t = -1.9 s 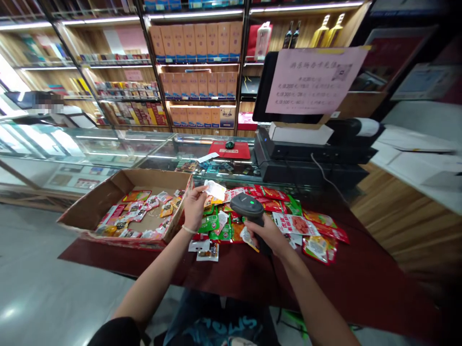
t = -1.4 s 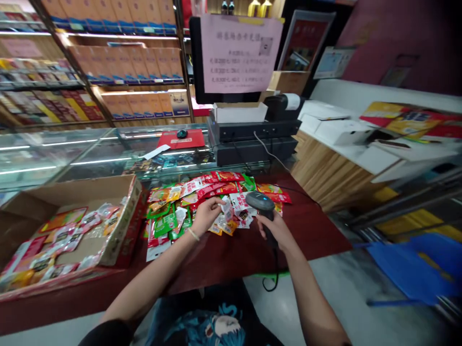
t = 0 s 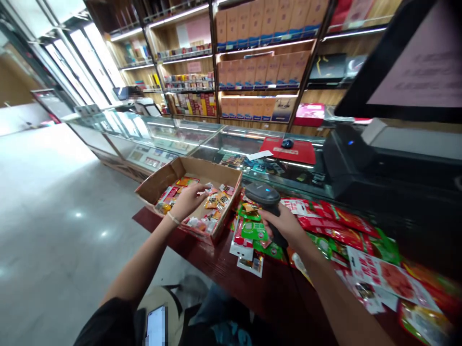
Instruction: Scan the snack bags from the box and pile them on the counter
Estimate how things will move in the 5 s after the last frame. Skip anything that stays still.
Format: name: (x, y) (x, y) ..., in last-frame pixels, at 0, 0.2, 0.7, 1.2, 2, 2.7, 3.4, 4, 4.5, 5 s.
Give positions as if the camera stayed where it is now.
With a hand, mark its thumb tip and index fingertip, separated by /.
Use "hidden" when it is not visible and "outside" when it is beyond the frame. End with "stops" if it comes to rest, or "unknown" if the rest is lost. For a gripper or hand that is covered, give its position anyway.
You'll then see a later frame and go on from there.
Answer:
black handheld barcode scanner: (265, 201) (245, 194) (241, 187) (251, 187) (302, 216) (322, 235) (314, 237) (326, 241) (345, 247) (287, 214)
small orange snack bag: (213, 202) (213, 202) (213, 202) (211, 207) (244, 193) (269, 209) (265, 202) (268, 202) (269, 207) hidden
left hand: (209, 194)/(213, 190) (204, 199)/(207, 194) (214, 216)/(219, 211) (210, 204)/(212, 203) (238, 190)/(240, 187) (268, 215)/(269, 203) (264, 201)/(278, 204) (272, 206)/(277, 202) (295, 236)/(293, 218) (231, 204)/(231, 191)
right hand: (258, 210)/(266, 216) (239, 203)/(245, 206) (235, 196)/(240, 198) (244, 197)/(251, 202) (290, 228)/(292, 232) (313, 245)/(313, 243) (305, 249)/(308, 249) (318, 254)/(321, 254) (335, 257)/(338, 262) (276, 225)/(285, 234)

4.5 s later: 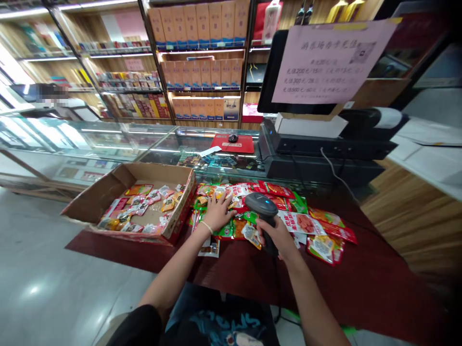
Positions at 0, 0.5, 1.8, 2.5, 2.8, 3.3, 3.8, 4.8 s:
black handheld barcode scanner: (263, 210) (222, 196) (199, 188) (213, 192) (230, 197) (261, 198) (243, 191) (158, 183)
small pink and white snack bag: hidden hidden (155, 188) (177, 177) (199, 179) (235, 193) (217, 192) hidden
left hand: (238, 213)/(235, 200) (176, 199)/(175, 187) (149, 186)/(152, 185) (172, 181)/(174, 174) (193, 182)/(195, 175) (227, 198)/(233, 193) (204, 191)/(210, 188) (139, 213)/(142, 196)
right hand: (256, 219)/(262, 222) (213, 207)/(223, 213) (193, 199)/(201, 200) (207, 206)/(216, 205) (225, 209)/(232, 209) (254, 207)/(260, 207) (235, 202)/(242, 207) (157, 191)/(163, 190)

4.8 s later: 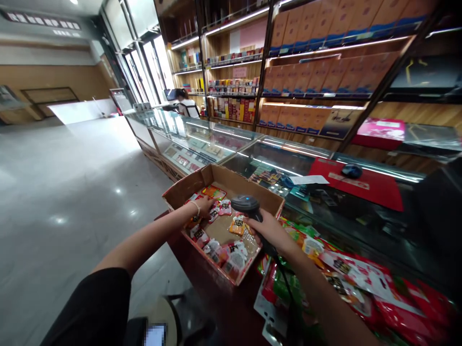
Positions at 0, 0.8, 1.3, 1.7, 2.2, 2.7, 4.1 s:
black handheld barcode scanner: (248, 209) (255, 209) (281, 238) (386, 303) outside outside (264, 213)
small pink and white snack bag: (214, 210) (220, 198) (235, 207) (287, 239) outside outside hidden
left hand: (209, 219)/(216, 201) (216, 197)/(216, 198) (232, 209)/(230, 206) (285, 239)/(279, 232) outside outside (206, 211)/(209, 206)
right hand: (244, 219)/(249, 219) (250, 221)/(255, 215) (275, 254)/(280, 248) (377, 326)/(380, 316) outside outside (258, 228)/(263, 229)

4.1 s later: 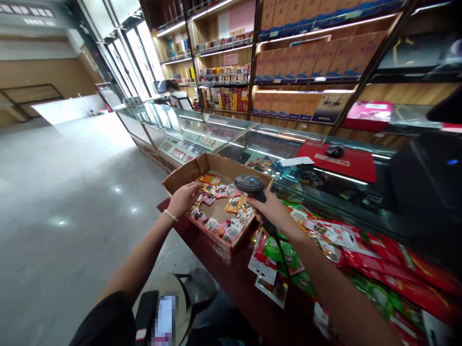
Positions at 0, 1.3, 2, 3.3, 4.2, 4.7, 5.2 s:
black handheld barcode scanner: (252, 187) (260, 179) (329, 273) outside (261, 186) (266, 188) (291, 235)
small pink and white snack bag: (205, 191) (229, 186) (276, 209) (285, 299) hidden hidden (301, 308)
small pink and white snack bag: hidden hidden hidden (244, 227) (234, 190) (233, 192) (245, 192)
left hand: (202, 192)/(205, 188) (227, 179)/(225, 182) (263, 214)/(270, 207) (301, 336)/(315, 320) (233, 187)/(233, 180) (233, 195)/(231, 192) (243, 195)/(243, 189)
right hand: (247, 199)/(252, 201) (252, 187)/(256, 188) (311, 291)/(319, 282) outside (256, 196)/(260, 197) (259, 198)/(265, 200) (280, 250)/(286, 242)

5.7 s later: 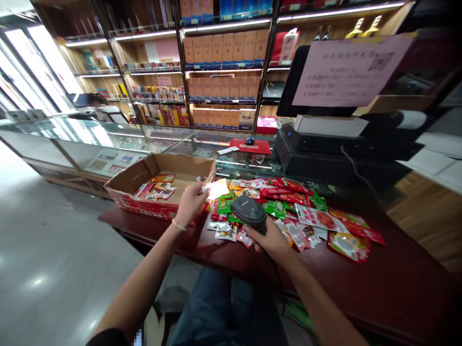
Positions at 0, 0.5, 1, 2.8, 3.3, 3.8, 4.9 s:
black handheld barcode scanner: (250, 213) (298, 237) (338, 259) (208, 169) (214, 171) (230, 183) (337, 242)
small pink and white snack bag: (217, 188) (249, 214) (286, 243) hidden hidden hidden hidden
small orange snack bag: (190, 191) (190, 191) hidden (195, 190) (189, 178) (199, 171) (270, 218)
left hand: (214, 190)/(213, 186) (242, 215)/(241, 213) (287, 261)/(294, 254) (192, 199)/(194, 191) (189, 180)/(189, 180) (196, 172)/(201, 165) (274, 223)/(278, 223)
right hand: (243, 227)/(247, 221) (290, 247)/(296, 252) (327, 266)/(331, 275) (204, 176)/(209, 178) (209, 179)/(215, 182) (224, 193)/(231, 191) (327, 249)/(332, 255)

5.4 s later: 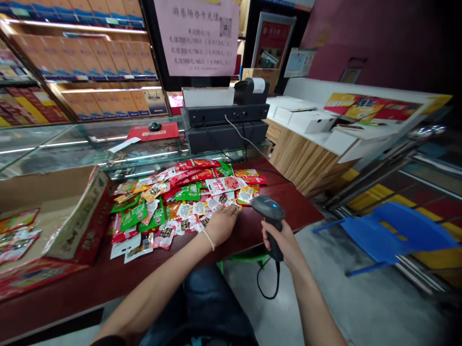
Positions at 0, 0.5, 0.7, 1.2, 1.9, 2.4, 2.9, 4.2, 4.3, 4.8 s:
black handheld barcode scanner: (269, 212) (229, 197) (178, 190) (43, 185) (29, 189) (35, 182) (82, 197) (206, 186) (208, 187) (200, 188)
small yellow and clear snack bag: hidden hidden hidden hidden (21, 229) outside (6, 207) (185, 207) (190, 208) (183, 208)
left hand: (233, 220)/(242, 212) (185, 208)/(191, 194) (113, 210)/(123, 193) outside (3, 250)/(29, 227) outside (3, 208)/(10, 200) (181, 212)/(187, 212) (187, 215)/(193, 212) (179, 212)/(185, 203)
right hand: (262, 221)/(267, 223) (220, 210)/(227, 213) (167, 205)/(179, 208) (27, 203)/(57, 201) (20, 204)/(42, 200) (23, 197)/(48, 192) (71, 213)/(95, 210) (199, 194)/(208, 197) (202, 195)/(210, 197) (195, 196)/(204, 198)

